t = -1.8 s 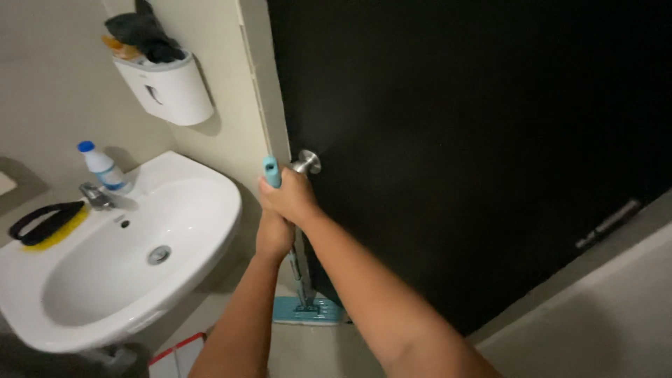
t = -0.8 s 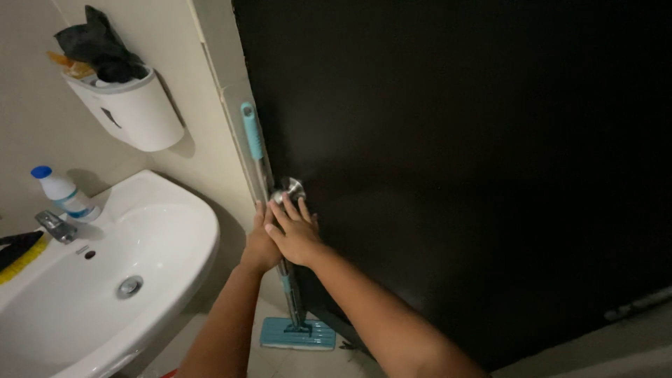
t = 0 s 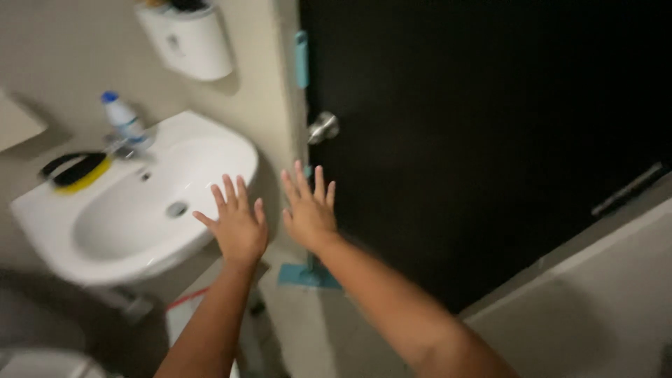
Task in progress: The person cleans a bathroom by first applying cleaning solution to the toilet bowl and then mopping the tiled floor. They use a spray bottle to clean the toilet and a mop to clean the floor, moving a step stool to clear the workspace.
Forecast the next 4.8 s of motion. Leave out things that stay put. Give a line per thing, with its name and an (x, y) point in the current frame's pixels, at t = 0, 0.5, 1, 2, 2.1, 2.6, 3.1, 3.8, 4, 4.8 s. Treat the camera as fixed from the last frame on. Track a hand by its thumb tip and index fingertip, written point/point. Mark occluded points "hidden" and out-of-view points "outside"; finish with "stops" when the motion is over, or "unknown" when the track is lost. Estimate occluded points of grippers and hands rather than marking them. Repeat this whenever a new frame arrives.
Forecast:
silver step stool with red ends: (189, 325) (189, 325) (189, 325) (189, 325) (189, 325) (203, 342) (222, 340) outside outside outside
left hand: (259, 201)/(238, 175) (165, 271)/(127, 246) (168, 327)/(121, 313) (219, 351)/(189, 324) (218, 350)/(191, 327) (216, 341)/(184, 333) (225, 345)/(220, 347) (253, 361)/(247, 367) outside outside
right hand: (285, 214)/(284, 171) (220, 273)/(213, 227) (216, 308)/(204, 263) (235, 341)/(231, 304) (232, 341)/(230, 307) (226, 345)/(232, 310) (249, 333)/(252, 331) (276, 355)/(294, 362) (288, 373)/(300, 377) outside

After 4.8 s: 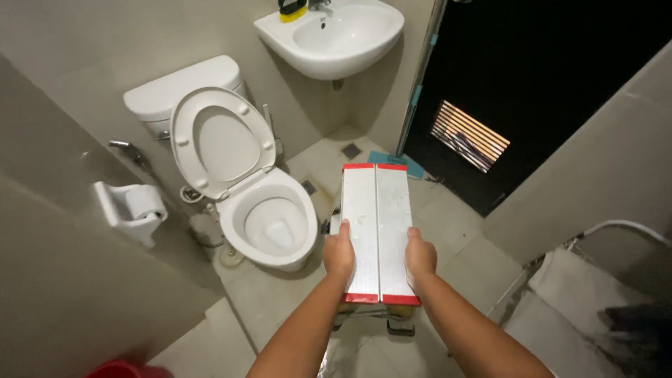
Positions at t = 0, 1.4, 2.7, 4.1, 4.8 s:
silver step stool with red ends: (377, 234) (416, 277) outside outside outside
left hand: (346, 221)/(348, 241) (385, 252)/(374, 271) outside outside outside
right hand: (411, 227)/(404, 243) (451, 280)/(442, 293) outside outside outside

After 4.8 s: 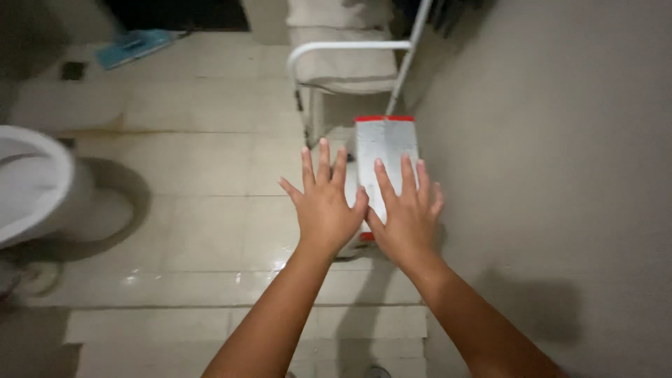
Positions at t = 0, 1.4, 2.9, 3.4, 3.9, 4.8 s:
left hand: (360, 190)/(341, 150) (112, 259)/(34, 214) outside outside outside outside
right hand: (365, 212)/(377, 165) (134, 253)/(97, 188) outside outside outside outside

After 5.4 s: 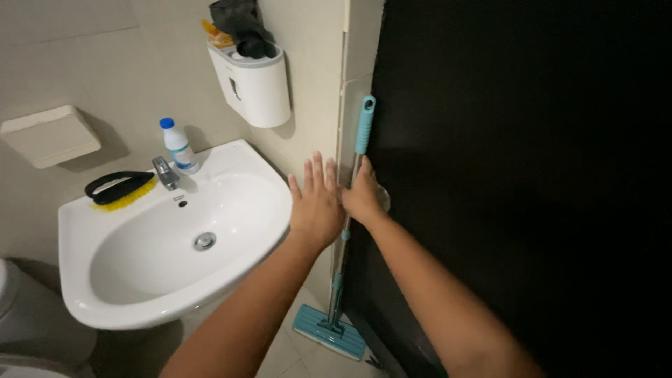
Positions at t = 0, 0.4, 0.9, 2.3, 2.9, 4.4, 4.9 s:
teal flat mop: (345, 233) (335, 247) (310, 281) outside hidden outside outside
left hand: (340, 201)/(327, 161) (315, 226)/(285, 186) (308, 256)/(292, 204) outside unknown
right hand: (338, 187)/(367, 157) (332, 181)/(347, 172) (278, 213)/(296, 231) unknown

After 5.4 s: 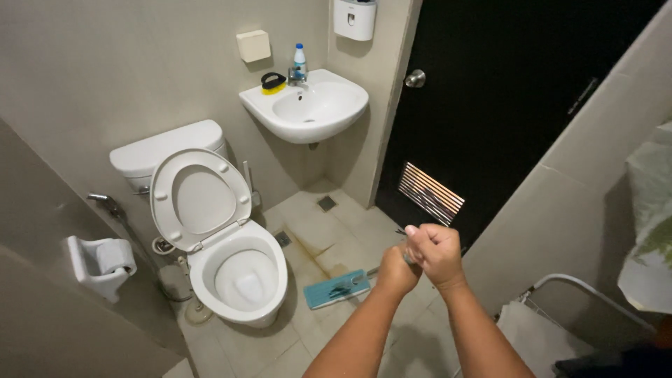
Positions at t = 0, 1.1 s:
teal flat mop: (374, 272) (354, 234)
left hand: (422, 255)/(417, 253) (398, 236)/(394, 235)
right hand: (411, 228)/(421, 253) (386, 213)/(396, 232)

